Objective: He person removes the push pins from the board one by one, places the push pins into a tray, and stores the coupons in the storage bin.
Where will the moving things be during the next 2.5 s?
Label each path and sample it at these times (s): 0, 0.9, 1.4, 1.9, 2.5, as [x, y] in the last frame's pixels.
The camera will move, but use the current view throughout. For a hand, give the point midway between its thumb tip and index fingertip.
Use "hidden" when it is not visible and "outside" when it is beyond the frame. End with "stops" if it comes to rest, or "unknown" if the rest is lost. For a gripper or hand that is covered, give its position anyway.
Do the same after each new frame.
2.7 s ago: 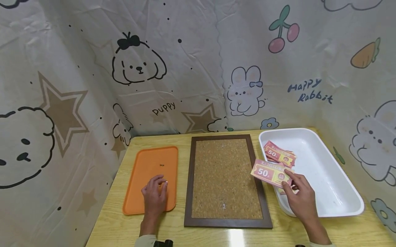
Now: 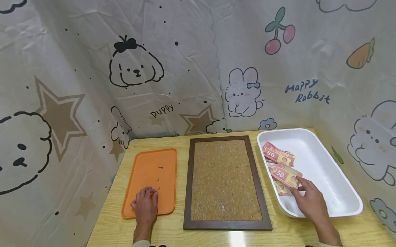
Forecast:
pink and yellow 50 coupon: [285, 175] [282, 187] stops
left hand: [158, 191] [157, 187] [155, 176] [157, 167] unknown
right hand: [292, 181] [289, 181] [282, 174] [273, 163] [262, 158]

